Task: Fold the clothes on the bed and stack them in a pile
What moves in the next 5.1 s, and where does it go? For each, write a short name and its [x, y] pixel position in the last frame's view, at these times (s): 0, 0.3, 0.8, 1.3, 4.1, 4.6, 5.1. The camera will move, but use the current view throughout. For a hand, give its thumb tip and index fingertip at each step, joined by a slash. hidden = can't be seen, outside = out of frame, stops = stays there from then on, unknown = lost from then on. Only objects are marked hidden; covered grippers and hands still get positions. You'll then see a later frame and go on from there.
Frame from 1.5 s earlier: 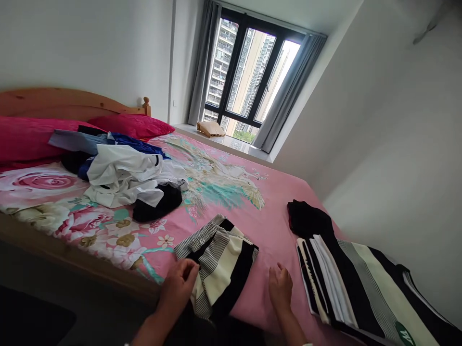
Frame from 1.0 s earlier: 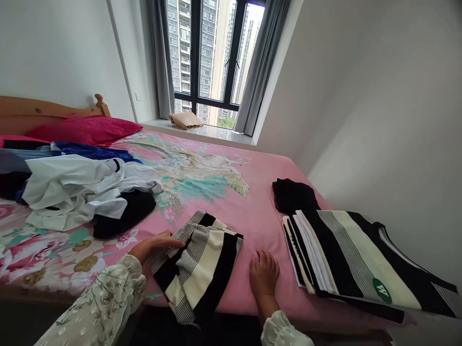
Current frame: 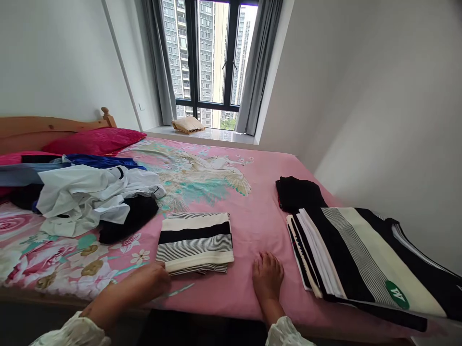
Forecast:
black and cream striped shorts: [196, 243] [196, 243] [196, 243] [196, 243] [298, 193] [300, 189] [296, 195]
left hand: [167, 278]/[165, 286] [205, 232]/[209, 226] [213, 244]/[208, 231] [179, 270]/[190, 247] [292, 186]/[289, 186] [293, 187]/[291, 183] [292, 192]/[289, 183]

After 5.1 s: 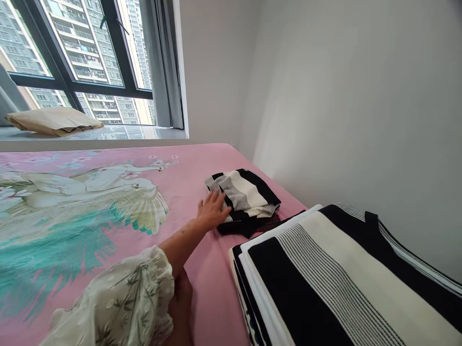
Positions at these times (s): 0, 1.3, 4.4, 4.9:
right hand: [162, 275]/[159, 270] outside/[149, 330] unknown

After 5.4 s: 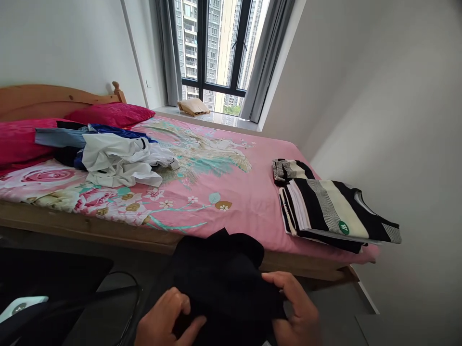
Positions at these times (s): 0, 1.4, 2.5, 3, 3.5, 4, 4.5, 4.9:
black drawstring shorts: [219, 286] [235, 225] hidden [187, 267] [200, 268] [213, 268] [238, 274] [235, 253]
right hand: [276, 300]/[265, 281] [280, 186]/[266, 176] unknown

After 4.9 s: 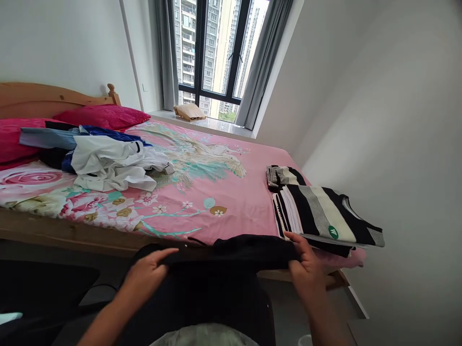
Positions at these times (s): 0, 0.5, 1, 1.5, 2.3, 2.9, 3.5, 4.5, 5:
black drawstring shorts: [231, 259] [221, 211] [225, 176] [211, 215] [214, 217] [213, 222] [207, 252] [218, 230] [226, 214]
left hand: [168, 267]/[181, 252] [175, 155]/[178, 143] [184, 166]/[198, 152] [179, 249]/[176, 230] [173, 259]/[180, 242] [171, 268]/[182, 244] [120, 313]/[155, 287] unknown
right hand: [288, 253]/[286, 230] [297, 166]/[289, 157] [267, 191]/[264, 187] [250, 249]/[242, 240] [258, 256]/[252, 241] [258, 256]/[252, 248] [275, 297]/[260, 293] unknown

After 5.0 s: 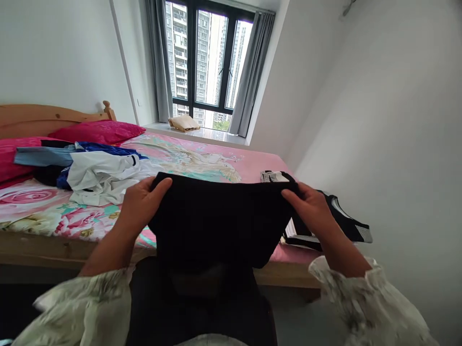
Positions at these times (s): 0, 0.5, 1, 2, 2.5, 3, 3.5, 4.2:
black drawstring shorts: [219, 221] [214, 212] [200, 256] [147, 311] [152, 319] [183, 298] [200, 289] [211, 279]
right hand: [284, 193]/[282, 192] [295, 174]/[290, 171] [279, 211]/[272, 210] [174, 332]/[172, 298] [164, 341]/[176, 285] [223, 277]/[228, 265] [230, 260]/[232, 249] [218, 250]/[221, 244]

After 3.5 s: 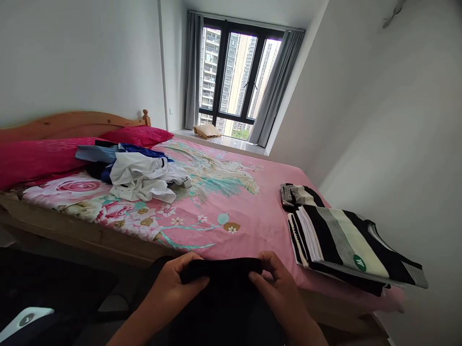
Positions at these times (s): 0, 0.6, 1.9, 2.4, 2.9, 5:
black drawstring shorts: [224, 298] [237, 290] [283, 261] [248, 240] [223, 208] [221, 231]
left hand: [207, 278]/[203, 276] [221, 271]/[226, 252] [213, 294]/[239, 298] [202, 219]/[207, 223] unknown
right hand: [254, 273]/[256, 262] [245, 260]/[247, 255] [325, 205]/[332, 205] [305, 200]/[306, 199] [277, 225]/[267, 219] [261, 240]/[260, 242]

